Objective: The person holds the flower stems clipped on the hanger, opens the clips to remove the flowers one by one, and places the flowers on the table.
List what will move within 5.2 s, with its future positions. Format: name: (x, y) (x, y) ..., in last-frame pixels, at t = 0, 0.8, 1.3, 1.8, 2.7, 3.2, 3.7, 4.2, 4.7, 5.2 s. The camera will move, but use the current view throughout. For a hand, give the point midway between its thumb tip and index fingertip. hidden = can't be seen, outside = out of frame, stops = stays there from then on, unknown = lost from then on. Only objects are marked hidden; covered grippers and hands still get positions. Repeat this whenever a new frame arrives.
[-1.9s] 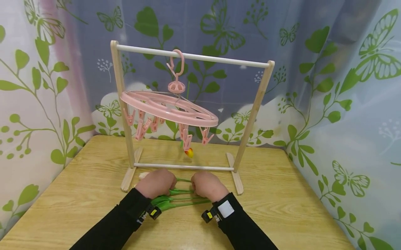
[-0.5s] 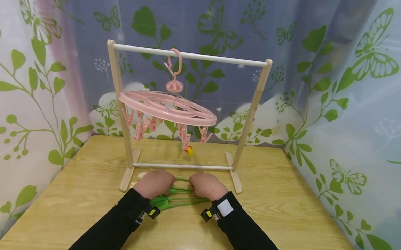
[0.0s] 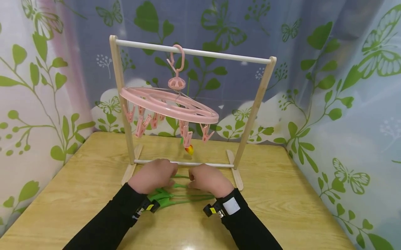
pink round clip hanger: (170, 105) (170, 105) (171, 104) (173, 105) (182, 107) stops
left hand: (174, 179) (170, 136) (155, 109) (163, 116) (179, 127) (173, 124) (178, 126) stops
right hand: (192, 181) (186, 170) (182, 173) (182, 162) (189, 127) (192, 127) stops

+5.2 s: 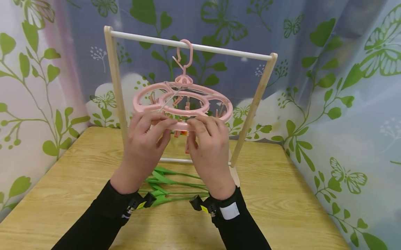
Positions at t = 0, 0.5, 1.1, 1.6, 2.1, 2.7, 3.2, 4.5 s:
left hand: (176, 124) (179, 125) (181, 128) (174, 127) (181, 130) (178, 128) (181, 129) (170, 124)

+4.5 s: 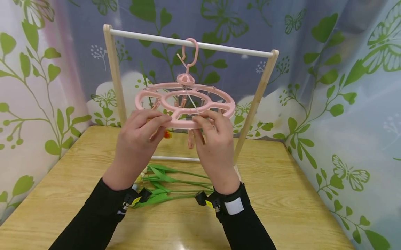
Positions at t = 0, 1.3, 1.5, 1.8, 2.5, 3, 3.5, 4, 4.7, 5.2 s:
left hand: (171, 123) (175, 124) (172, 122) (168, 121) (169, 122) (174, 125) (170, 123) (179, 127) (176, 125) (172, 122)
right hand: (194, 121) (195, 122) (195, 122) (197, 122) (198, 122) (191, 125) (193, 124) (187, 127) stops

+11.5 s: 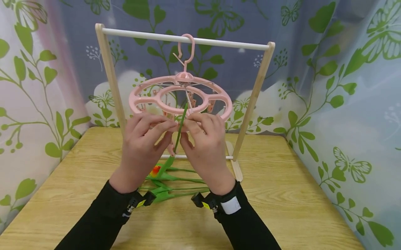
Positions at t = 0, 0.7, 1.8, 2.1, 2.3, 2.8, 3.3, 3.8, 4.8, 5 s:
left hand: (175, 126) (163, 122) (177, 157) (179, 156) (180, 155) (180, 157) (178, 162) (178, 162) (173, 158) (174, 156)
right hand: (186, 125) (189, 123) (189, 124) (190, 124) (190, 124) (191, 124) (203, 120) (189, 130) (185, 140) (185, 145)

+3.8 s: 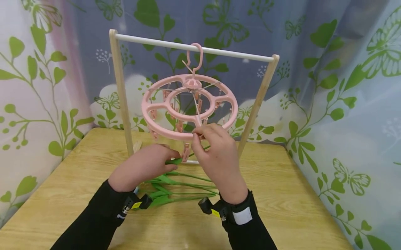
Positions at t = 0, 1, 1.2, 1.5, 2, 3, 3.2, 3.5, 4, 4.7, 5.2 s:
pink round clip hanger: (190, 104) (182, 101) (182, 101) (185, 103) stops
left hand: (181, 165) (176, 161) (177, 159) (177, 159) (173, 164) (170, 162) (175, 164) (174, 161) (171, 160) (170, 160) (170, 163)
right hand: (195, 134) (189, 144) (189, 149) (186, 153) (186, 152) (195, 163) unknown

